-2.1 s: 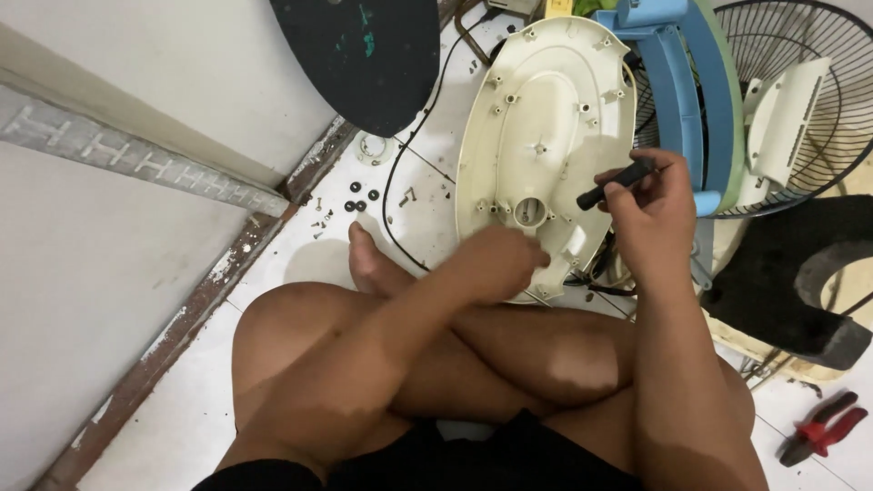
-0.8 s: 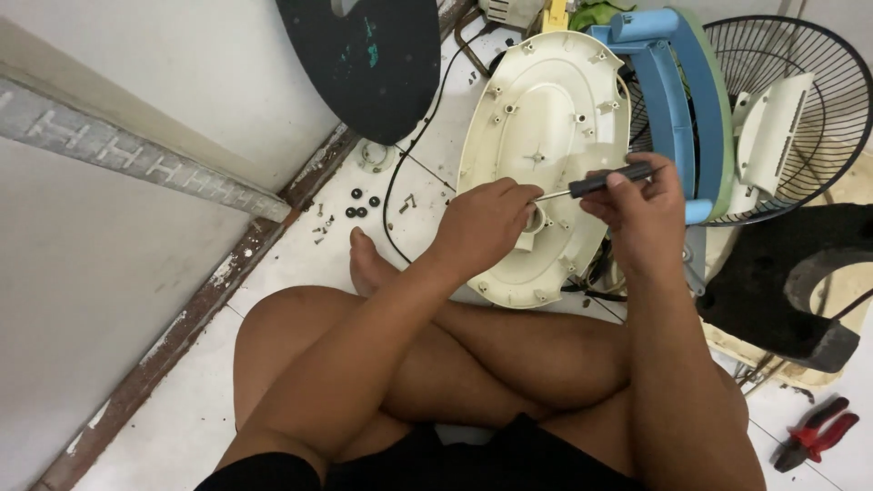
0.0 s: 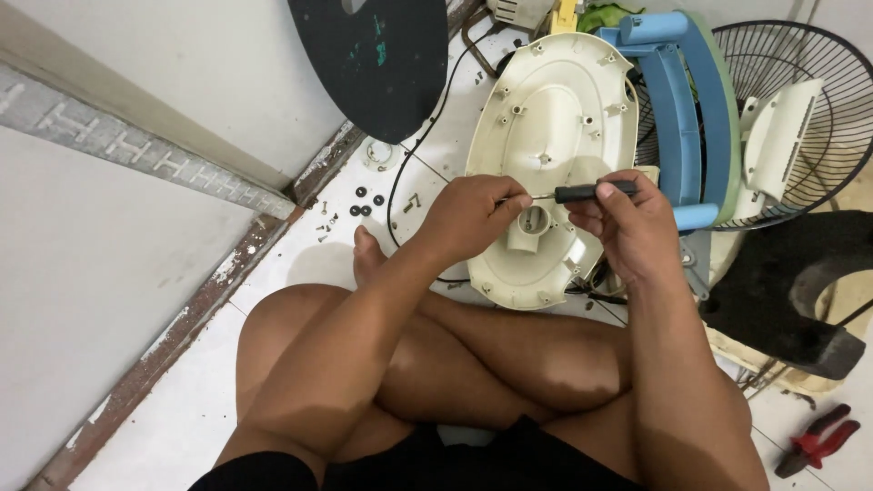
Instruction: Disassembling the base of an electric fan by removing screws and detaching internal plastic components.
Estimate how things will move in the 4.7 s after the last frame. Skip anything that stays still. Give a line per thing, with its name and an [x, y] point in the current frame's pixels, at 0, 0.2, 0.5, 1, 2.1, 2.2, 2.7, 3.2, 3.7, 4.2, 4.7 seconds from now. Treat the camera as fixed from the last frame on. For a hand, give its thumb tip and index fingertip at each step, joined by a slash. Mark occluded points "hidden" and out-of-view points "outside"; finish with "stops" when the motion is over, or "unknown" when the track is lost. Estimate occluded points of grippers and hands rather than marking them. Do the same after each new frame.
black-handled screwdriver: [567, 195] [559, 199] [557, 200] [604, 201] [541, 215] [550, 210] [559, 206] [563, 205] [551, 205] [553, 202] [554, 197]
left hand: [521, 200]/[523, 201] [524, 204]/[523, 198] [527, 204]/[526, 199] [519, 177]/[512, 147] [502, 161]/[501, 144] [502, 161]/[501, 143] [500, 157]/[493, 134] [487, 179]/[467, 137] [475, 181]/[470, 141] stops
right hand: [606, 185]/[609, 183] [602, 182]/[594, 199] [597, 184]/[588, 198] [637, 189]/[646, 177] [537, 217]/[542, 203] [546, 214]/[553, 199] [549, 217]/[560, 197] [543, 204]/[564, 196] [539, 206]/[551, 207] [552, 198]/[557, 191] [568, 178]/[543, 179]

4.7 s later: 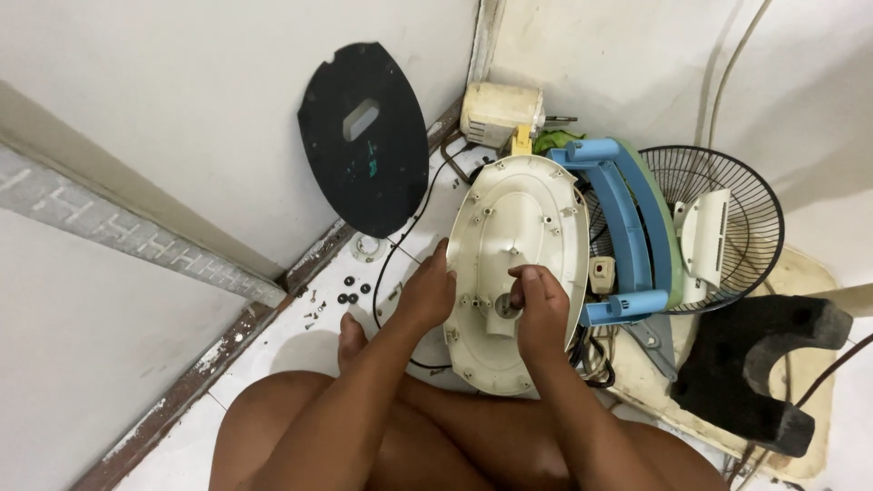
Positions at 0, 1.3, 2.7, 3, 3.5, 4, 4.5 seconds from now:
left hand: [448, 272]/[442, 241] [509, 314]/[524, 292] [509, 311]/[509, 299] [515, 318]/[510, 301] [510, 314]/[505, 303] [512, 316]/[508, 314] [505, 315]/[519, 296]
right hand: [528, 273]/[508, 274] [509, 309]/[528, 299] [515, 309]/[516, 286] [503, 310]/[504, 286] [506, 303]/[516, 281] [504, 314]/[507, 287] [518, 304]/[515, 286]

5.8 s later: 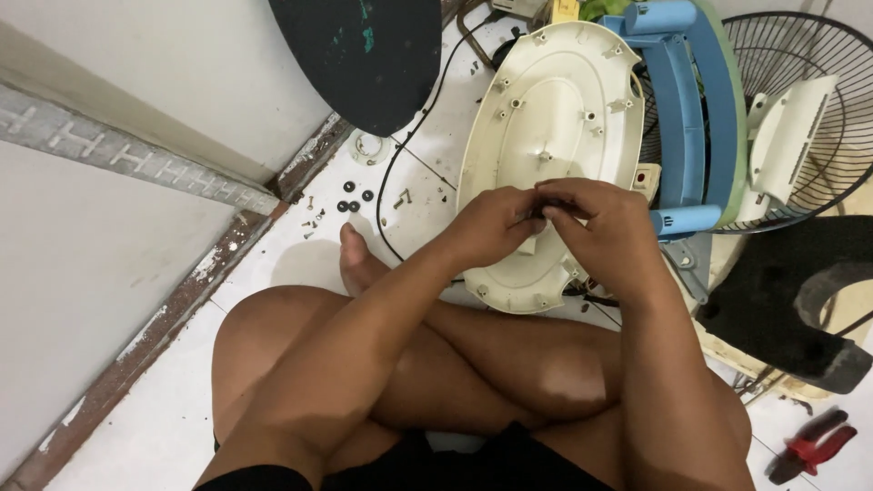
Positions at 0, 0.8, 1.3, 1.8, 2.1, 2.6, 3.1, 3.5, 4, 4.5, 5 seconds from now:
left hand: [538, 220]/[535, 221] [545, 217]/[532, 210] [541, 220]/[536, 210] [541, 219]/[542, 212] [546, 220]/[533, 205] [543, 216]/[533, 205] [537, 223]/[538, 212] [542, 223]/[541, 210] [545, 223]/[541, 203] [544, 224]/[537, 202] [546, 224]/[534, 208]
right hand: [548, 212]/[543, 192] [531, 212]/[531, 188] [539, 208]/[528, 186] [553, 208]/[545, 183] [534, 210]/[535, 186] [519, 208]/[522, 181] [546, 201]/[533, 180] [539, 198]/[535, 170] [545, 199]/[542, 180] [537, 205]/[539, 179] [528, 202]/[531, 180]

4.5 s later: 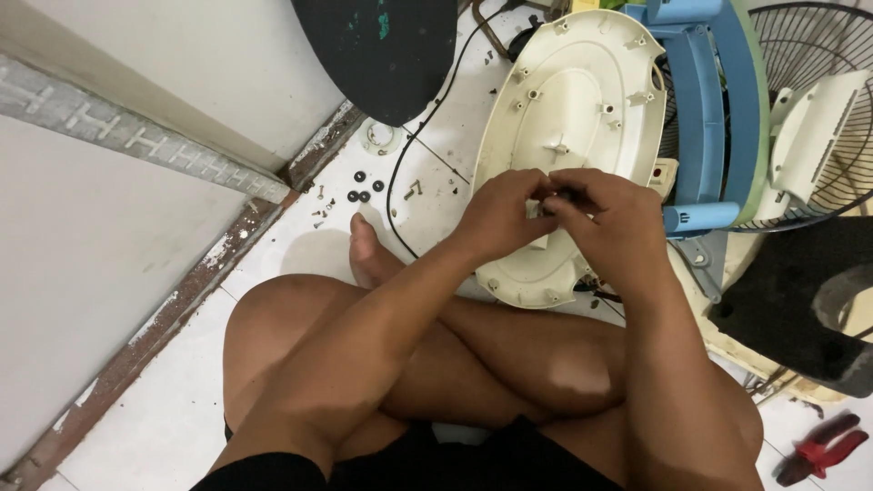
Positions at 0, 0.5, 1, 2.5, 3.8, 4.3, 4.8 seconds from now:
right hand: [553, 203]/[556, 176] [543, 199]/[547, 177] [546, 206]/[555, 180] [570, 203]/[561, 168] [577, 199]/[557, 181] [564, 202]/[563, 154] [549, 199]/[545, 185]

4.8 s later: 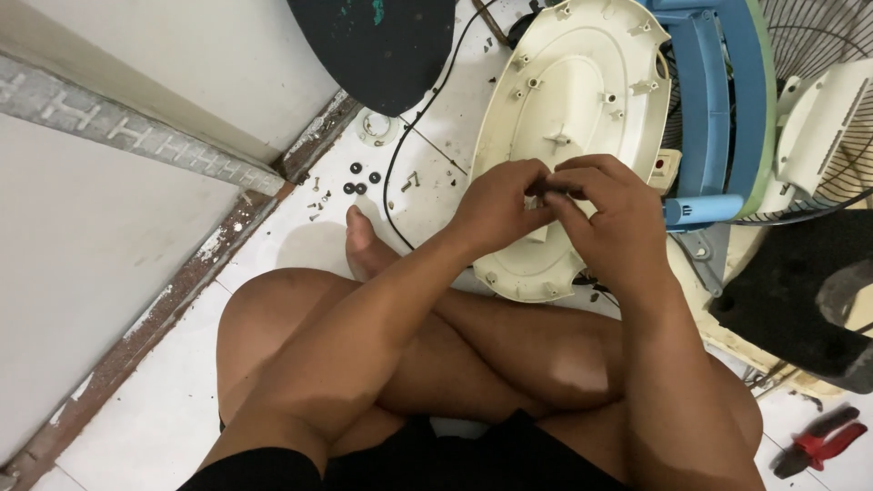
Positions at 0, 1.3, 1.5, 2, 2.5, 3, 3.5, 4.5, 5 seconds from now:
black-handled screwdriver: [548, 190] [553, 194] [553, 191] [562, 190] [543, 163] [531, 144] [520, 132] [412, 158] [413, 160]
left hand: [554, 211]/[552, 189] [554, 210]/[560, 184] [558, 208]/[559, 178] [554, 209]/[558, 185] [544, 179]/[542, 149] [537, 165]/[535, 136] [529, 154]/[524, 128] [402, 175]/[398, 183] [402, 175]/[398, 182]
right hand: [554, 191]/[550, 177] [573, 188]/[556, 163] [562, 189]/[561, 161] [580, 182]/[580, 156] [557, 208]/[551, 205] [556, 211]/[570, 193] [559, 199]/[565, 197] [563, 194]/[561, 189] [554, 199]/[555, 188]

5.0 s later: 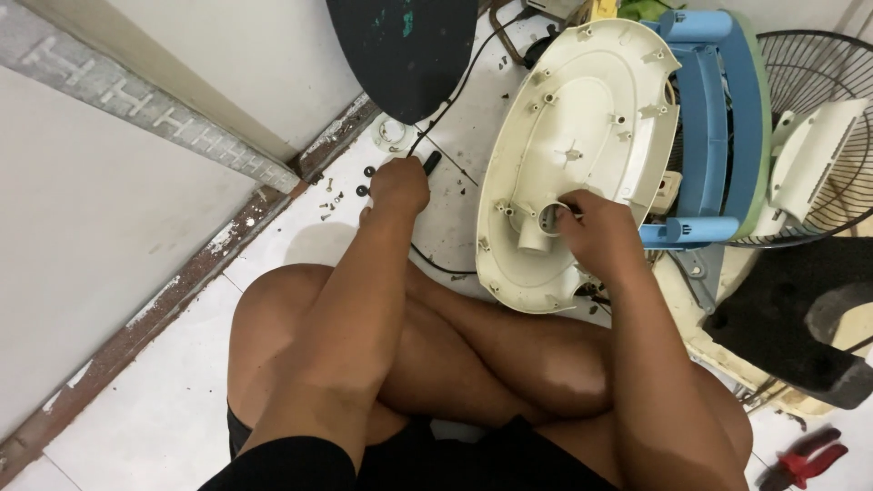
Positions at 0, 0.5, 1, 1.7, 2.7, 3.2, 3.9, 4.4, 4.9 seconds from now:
black-handled screwdriver: [426, 169] [424, 176] [421, 184] [421, 184] [429, 178] [432, 175] [575, 186] [626, 182] [613, 186]
left hand: [414, 182]/[409, 189] [430, 151]/[424, 126] [542, 255]/[569, 200] [540, 253]/[575, 202] [451, 155]/[447, 137] [421, 192]/[411, 185] [559, 203]/[569, 166] [584, 205]/[582, 177] [584, 201]/[583, 162]
right hand: [563, 214]/[564, 203] [595, 214]/[579, 203] [622, 192]/[619, 180] [658, 181]/[687, 162] [661, 181]/[708, 147] [661, 182]/[689, 150] [599, 188]/[598, 168] [659, 181]/[667, 171] [645, 189]/[646, 186]

